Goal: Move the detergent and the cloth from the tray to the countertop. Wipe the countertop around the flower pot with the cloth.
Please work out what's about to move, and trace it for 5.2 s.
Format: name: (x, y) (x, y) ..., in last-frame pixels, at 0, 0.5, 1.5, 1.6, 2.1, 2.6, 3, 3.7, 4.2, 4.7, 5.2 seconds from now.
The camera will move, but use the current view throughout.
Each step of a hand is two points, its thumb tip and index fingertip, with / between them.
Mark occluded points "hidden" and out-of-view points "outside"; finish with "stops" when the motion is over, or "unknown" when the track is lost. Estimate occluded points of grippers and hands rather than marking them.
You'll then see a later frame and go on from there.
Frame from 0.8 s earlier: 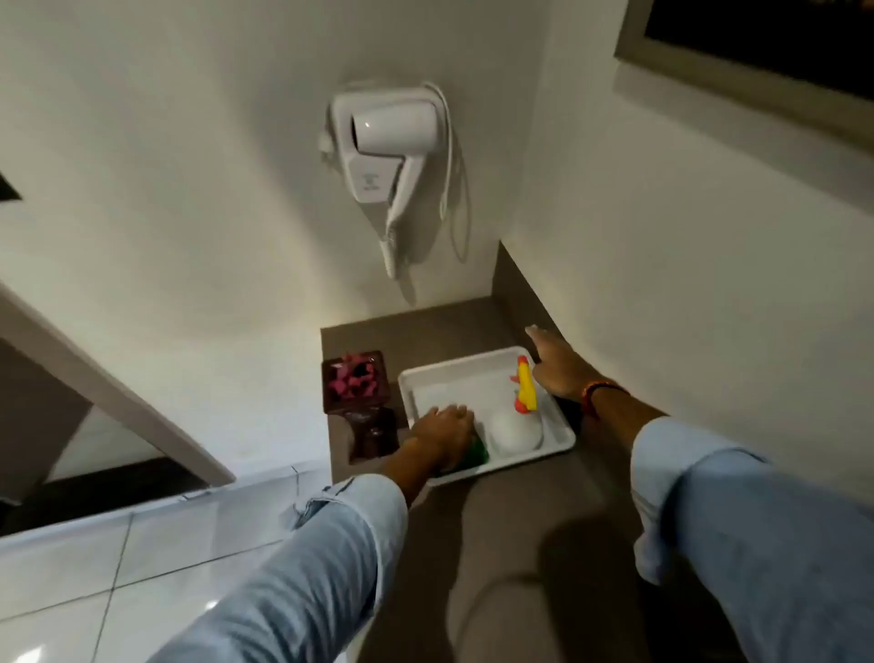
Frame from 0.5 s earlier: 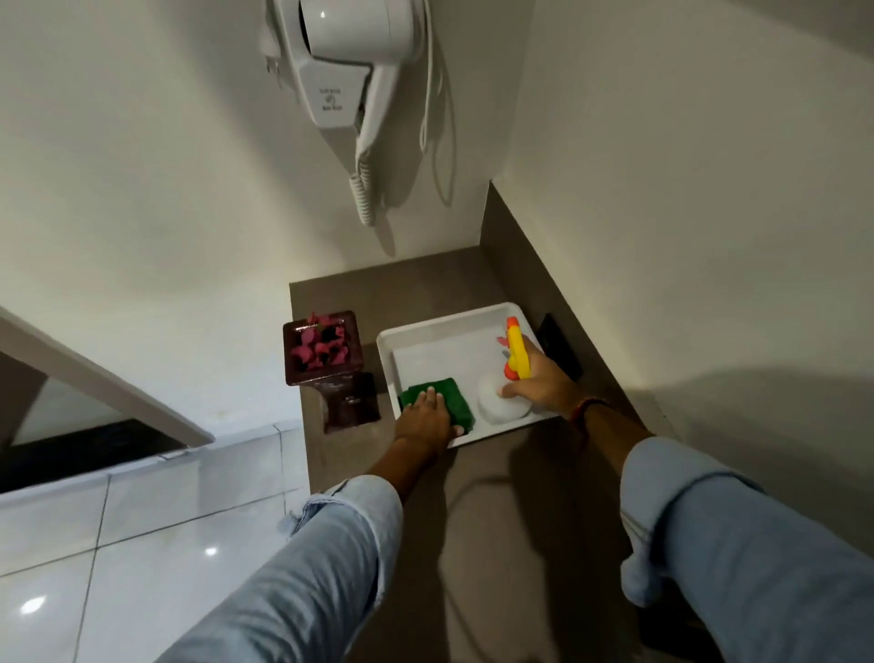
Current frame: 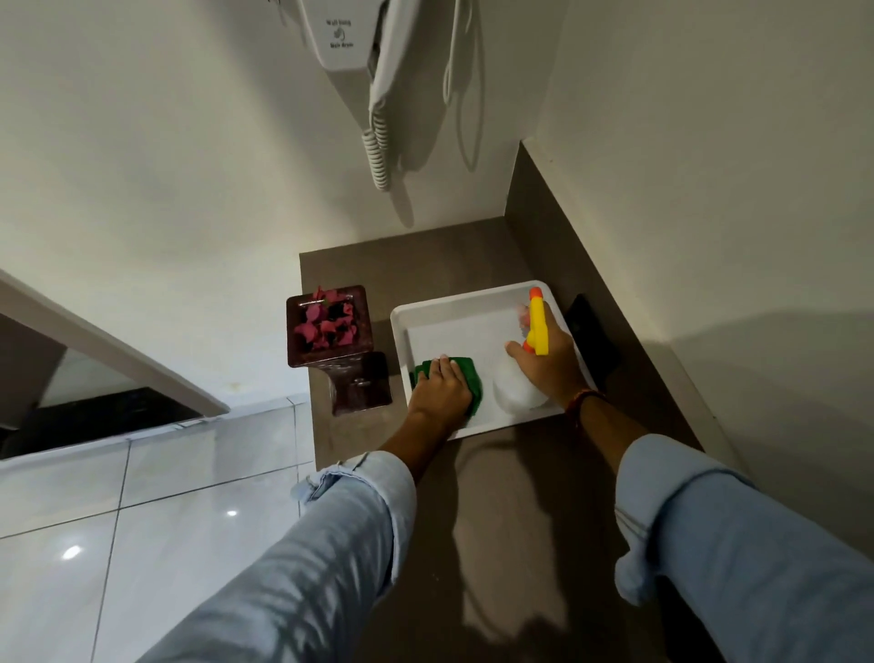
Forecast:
green cloth: (449, 383) (452, 383) (332, 483) (340, 475) (346, 463) (309, 429) (331, 371) (319, 391) (379, 393) (399, 394) (340, 406)
white spray bottle with yellow nozzle: (524, 369) (502, 387) (455, 577) (498, 503) (527, 460) (412, 649) stops
left hand: (456, 389)/(447, 355) (434, 414)/(431, 366) (329, 505)/(304, 451) (338, 501)/(312, 447) (338, 483)/(314, 429) (322, 446)/(288, 421) (359, 382)/(298, 378) (344, 396)/(297, 404) (394, 415)/(353, 386) (416, 411)/(379, 389) (370, 422)/(322, 395)
right hand: (509, 344)/(534, 294) (485, 315)/(490, 302) (447, 370)/(462, 340) (480, 344)/(507, 299) (516, 346)/(541, 307) (354, 357)/(366, 285) (351, 346)/(348, 282) stops

